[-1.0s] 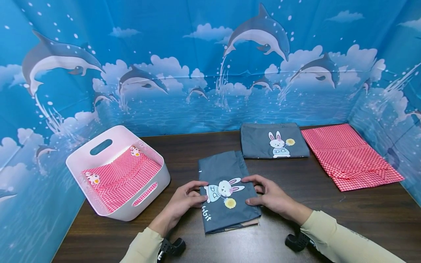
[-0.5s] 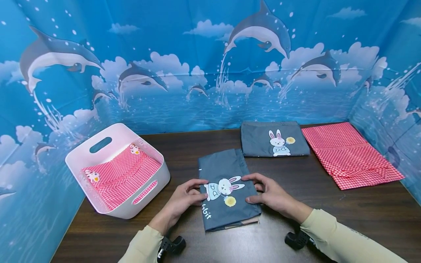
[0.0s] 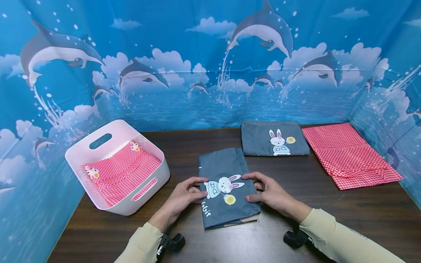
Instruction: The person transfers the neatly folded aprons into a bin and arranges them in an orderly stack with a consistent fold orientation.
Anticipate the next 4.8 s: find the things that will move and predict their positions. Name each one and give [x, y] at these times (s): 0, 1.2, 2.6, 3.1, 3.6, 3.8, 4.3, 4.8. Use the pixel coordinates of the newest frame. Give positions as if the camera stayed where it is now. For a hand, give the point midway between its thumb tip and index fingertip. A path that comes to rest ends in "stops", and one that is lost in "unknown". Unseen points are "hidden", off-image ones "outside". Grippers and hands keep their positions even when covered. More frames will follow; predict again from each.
folded gray rabbit apron with lettering: [228, 188] [228, 188] [218, 157] [212, 157] [188, 157] [177, 159] [147, 164] [125, 169]
left hand: [203, 185] [203, 186] [185, 155] [179, 155] [155, 155] [145, 157] [116, 164] [93, 169]
right hand: [238, 187] [238, 187] [236, 155] [230, 154] [208, 154] [199, 156] [171, 161] [150, 161]

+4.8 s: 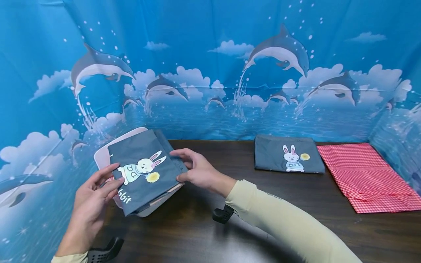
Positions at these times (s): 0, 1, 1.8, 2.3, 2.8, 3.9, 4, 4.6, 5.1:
folded gray rabbit apron with lettering: [145, 171] [137, 165] [136, 158] [138, 162] stops
left hand: [118, 169] [112, 167] [112, 161] [114, 166] stops
right hand: [168, 166] [161, 158] [159, 150] stops

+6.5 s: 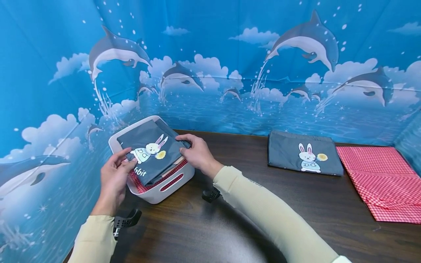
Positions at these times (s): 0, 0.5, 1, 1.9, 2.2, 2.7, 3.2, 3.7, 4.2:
folded gray rabbit apron with lettering: [151, 151] [152, 152] [151, 151] [150, 150] [150, 149] [157, 164] stops
left hand: [129, 154] [129, 155] [128, 154] [126, 152] [125, 152] [116, 152] [179, 152] [194, 156] [193, 159]
right hand: [173, 143] [174, 145] [172, 143] [172, 143] [172, 141] [193, 138] [247, 141] [281, 152] [284, 157]

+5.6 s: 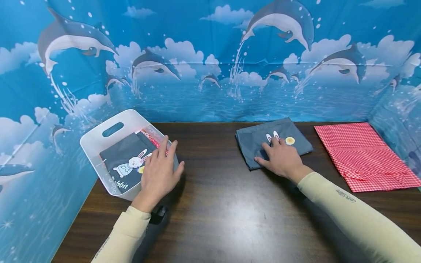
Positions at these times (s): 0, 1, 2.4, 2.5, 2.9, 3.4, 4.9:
folded gray rabbit apron: [274, 143] [256, 165] [250, 175] [250, 175] [251, 175] [251, 175] [249, 170]
left hand: [175, 153] [213, 156] [233, 195] [233, 196] [234, 180] [235, 183] [239, 180]
right hand: [255, 152] [244, 180] [250, 189] [250, 189] [251, 179] [254, 185] [252, 178]

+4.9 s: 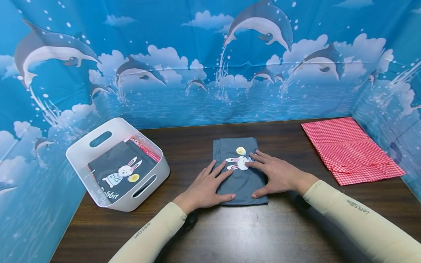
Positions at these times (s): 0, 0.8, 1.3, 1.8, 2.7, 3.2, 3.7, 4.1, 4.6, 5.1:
folded gray rabbit apron: [238, 171] [238, 171] [239, 171] [237, 170] [239, 171] [239, 171] [239, 171] [239, 170] [236, 154] [235, 138]
left hand: [230, 182] [209, 165] [211, 166] [219, 170] [219, 178] [219, 178] [219, 178] [218, 177] [213, 161] [210, 145]
right hand: [243, 179] [259, 159] [254, 165] [245, 170] [248, 177] [248, 177] [247, 178] [247, 176] [246, 159] [247, 144]

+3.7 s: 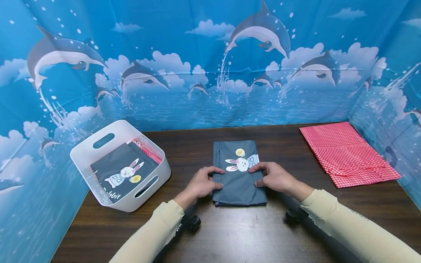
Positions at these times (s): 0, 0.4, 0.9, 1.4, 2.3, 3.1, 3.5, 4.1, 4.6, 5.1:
folded gray rabbit apron: [239, 172] [239, 172] [236, 155] [235, 140] [235, 142] [234, 142] [225, 143] [186, 145] [147, 148] [121, 161]
left hand: [219, 179] [218, 178] [214, 162] [212, 146] [212, 148] [211, 149] [202, 150] [162, 153] [123, 157] [98, 169]
right hand: [247, 179] [247, 178] [246, 160] [247, 145] [246, 147] [245, 147] [236, 148] [198, 144] [165, 145] [141, 157]

